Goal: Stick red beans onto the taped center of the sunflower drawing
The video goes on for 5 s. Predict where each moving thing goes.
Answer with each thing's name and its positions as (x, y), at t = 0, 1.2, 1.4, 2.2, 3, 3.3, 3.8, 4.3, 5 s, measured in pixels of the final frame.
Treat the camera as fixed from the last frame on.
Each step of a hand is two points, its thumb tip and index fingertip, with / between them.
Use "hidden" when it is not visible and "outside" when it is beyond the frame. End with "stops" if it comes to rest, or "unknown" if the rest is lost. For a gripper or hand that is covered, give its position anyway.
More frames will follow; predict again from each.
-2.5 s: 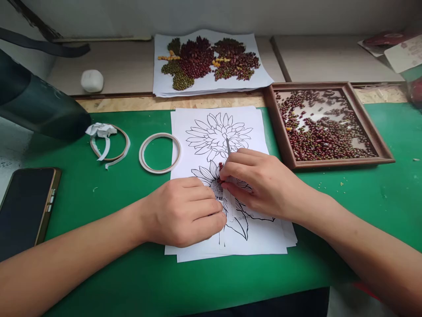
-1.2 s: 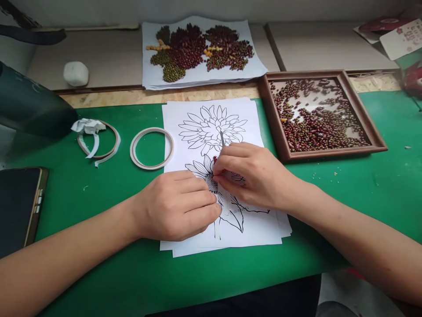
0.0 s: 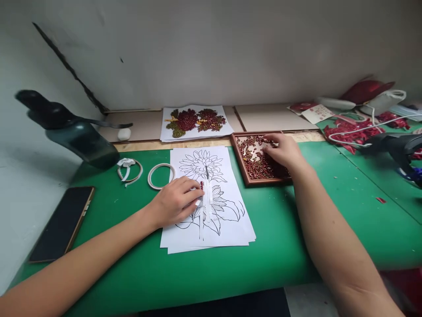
left hand: (195, 200)/(204, 195) (201, 203)/(207, 184) (200, 202)/(206, 186) (198, 200)/(204, 189) (201, 197)/(200, 183) (205, 199)/(203, 181) stops
right hand: (264, 146)/(262, 137) (269, 139)/(264, 135) (271, 134)/(265, 132) (229, 161)/(221, 160) (211, 183)/(205, 187) (210, 183)/(204, 185) (207, 184)/(204, 185) stops

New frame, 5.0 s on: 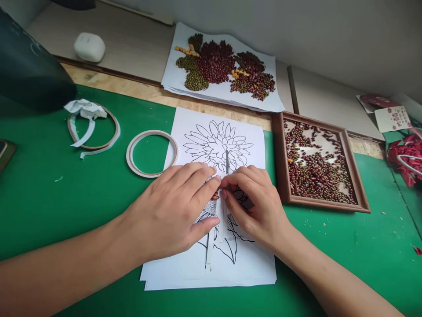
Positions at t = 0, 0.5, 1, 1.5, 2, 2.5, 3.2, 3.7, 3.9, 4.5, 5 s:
short white tape backing strip: hidden hidden hidden (222, 197) (221, 224) (264, 169) (254, 156) stops
left hand: (216, 214)/(220, 182) (216, 214)/(218, 180) (216, 213)/(219, 180) (214, 214)/(219, 181) (212, 211)/(219, 180) (205, 215)/(220, 205) (203, 213)/(221, 204) (201, 209)/(220, 202) (206, 211)/(223, 197) (211, 211)/(221, 192) (210, 209)/(222, 190)
right hand: (226, 189)/(221, 189) (226, 189)/(223, 195) (227, 188)/(224, 190) (226, 208)/(227, 215) (237, 265)/(235, 277) (278, 181)/(285, 188) (272, 170)/(278, 158) (241, 187)/(231, 184) (235, 189)/(226, 183) (230, 178)/(221, 178) (228, 174)/(221, 177)

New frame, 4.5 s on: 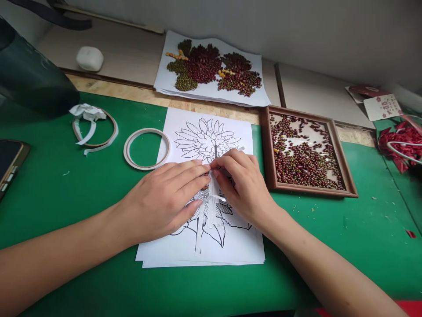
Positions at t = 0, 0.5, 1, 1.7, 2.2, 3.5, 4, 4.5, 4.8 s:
long white tape backing strip: (212, 198) (212, 198) (212, 198) (212, 198) (212, 198) (212, 194) (223, 202) (220, 201) (231, 227)
right hand: (219, 168)/(211, 169) (217, 164)/(212, 168) (217, 166)/(212, 172) (217, 167)/(212, 169) (219, 169)/(213, 170) (233, 201)/(221, 201) (248, 220)/(249, 225) (217, 228)/(215, 190) (219, 217)/(221, 224)

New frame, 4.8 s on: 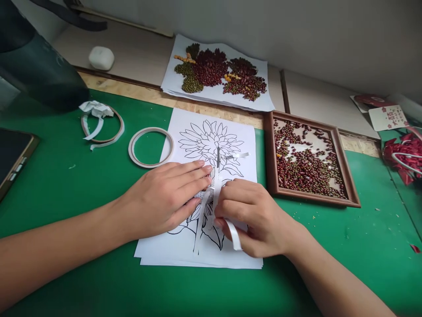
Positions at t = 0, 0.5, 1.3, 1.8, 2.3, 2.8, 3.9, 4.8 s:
long white tape backing strip: (231, 229) (312, 268) (253, 173) (204, 205) (212, 207) (211, 199) (209, 205) (100, 116)
left hand: (198, 195)/(212, 180) (198, 197)/(213, 181) (199, 201)/(215, 181) (196, 198)/(220, 186) (201, 211)/(213, 202) (201, 206)/(198, 207) (201, 222)/(212, 238) (90, 104)/(100, 110)
right hand: (219, 218)/(220, 226) (272, 209)/(273, 233) (253, 163)/(240, 167) (215, 222)/(200, 220) (223, 216)/(208, 220) (234, 206)/(219, 205) (222, 222)/(211, 225) (237, 190)/(236, 175)

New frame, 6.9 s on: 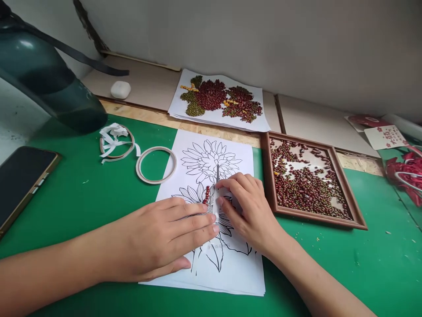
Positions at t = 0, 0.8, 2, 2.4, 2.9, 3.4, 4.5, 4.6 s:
left hand: (191, 259)/(216, 233) (186, 258)/(215, 221) (189, 238)/(208, 190) (189, 246)/(208, 205) (192, 244)/(211, 198) (192, 242)/(210, 197) (190, 244)/(206, 198) (190, 243)/(206, 198)
right hand: (223, 195)/(216, 190) (220, 184)/(217, 190) (226, 193)/(218, 193) (223, 193)/(216, 191) (222, 188)/(217, 192) (221, 187)/(217, 192) (222, 190)/(218, 195) (221, 191)/(218, 196)

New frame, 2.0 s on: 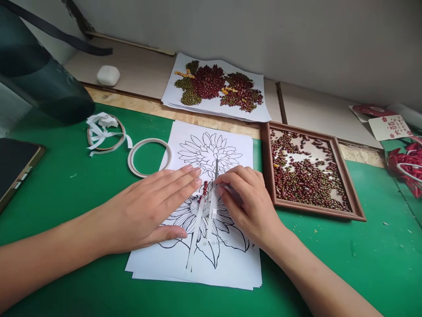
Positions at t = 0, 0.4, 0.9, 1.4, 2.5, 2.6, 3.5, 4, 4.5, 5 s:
left hand: (185, 232)/(204, 183) (185, 240)/(205, 199) (188, 238)/(207, 191) stops

